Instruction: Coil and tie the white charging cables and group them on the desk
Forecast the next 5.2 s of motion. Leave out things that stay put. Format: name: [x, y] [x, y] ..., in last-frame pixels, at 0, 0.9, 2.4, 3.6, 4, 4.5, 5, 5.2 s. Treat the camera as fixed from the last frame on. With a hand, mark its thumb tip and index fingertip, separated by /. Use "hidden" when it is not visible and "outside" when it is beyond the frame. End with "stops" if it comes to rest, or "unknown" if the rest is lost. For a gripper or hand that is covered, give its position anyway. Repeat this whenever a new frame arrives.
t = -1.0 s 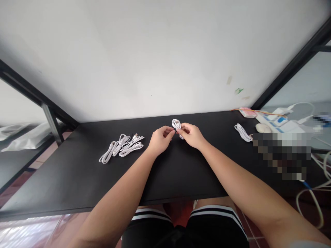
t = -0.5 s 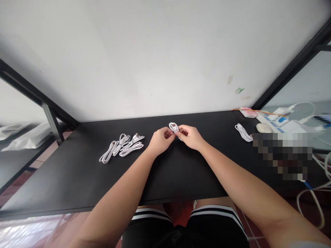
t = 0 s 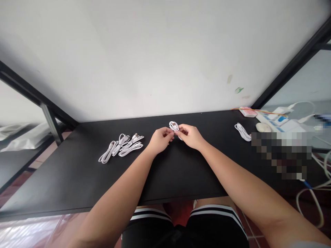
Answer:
left hand: [175, 133]/[174, 135] [176, 135]/[172, 138] [175, 138]/[172, 141] [174, 140]/[173, 143] [174, 139]/[174, 142] [174, 137]/[174, 139] [174, 138]/[173, 141] [174, 139]/[172, 142]

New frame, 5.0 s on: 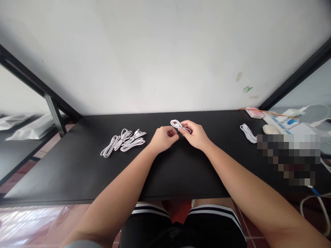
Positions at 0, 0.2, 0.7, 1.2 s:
left hand: [177, 136]/[176, 138] [177, 137]/[175, 139] [179, 131]/[175, 131] [183, 134]/[177, 130]

